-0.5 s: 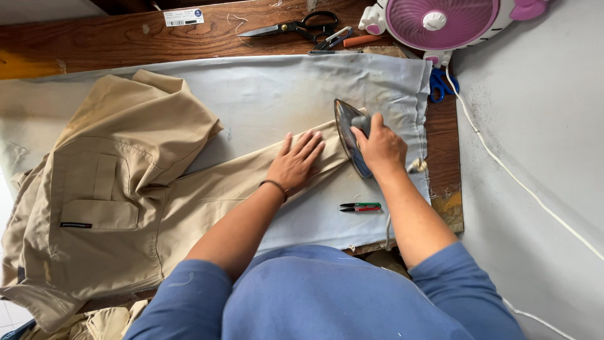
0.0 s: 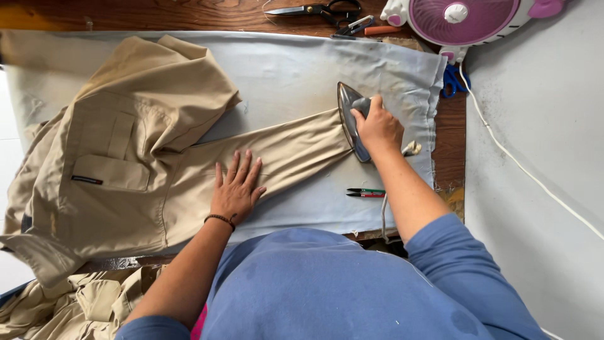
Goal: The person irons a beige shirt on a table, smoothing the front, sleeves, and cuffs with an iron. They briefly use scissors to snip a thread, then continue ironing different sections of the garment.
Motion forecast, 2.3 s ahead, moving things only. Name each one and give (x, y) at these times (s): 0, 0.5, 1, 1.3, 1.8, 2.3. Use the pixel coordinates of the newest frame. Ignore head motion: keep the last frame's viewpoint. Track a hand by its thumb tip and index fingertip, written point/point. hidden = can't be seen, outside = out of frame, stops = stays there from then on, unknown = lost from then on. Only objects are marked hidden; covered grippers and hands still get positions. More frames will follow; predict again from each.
metal clothes iron: (355, 122) (346, 124) (303, 139) (293, 170) (272, 157) (225, 165)
beige long-sleeved shirt: (151, 161) (151, 161) (151, 161) (151, 161) (155, 164) (167, 158)
left hand: (267, 193)/(261, 167) (236, 223)/(213, 192) (229, 224)/(209, 195) (234, 200)/(235, 185) (238, 181)/(232, 186) (163, 248)/(162, 251)
right hand: (354, 118)/(374, 115) (345, 117)/(366, 113) (299, 134)/(320, 128) (289, 167)/(310, 162) (270, 163)/(290, 156) (234, 180)/(230, 162)

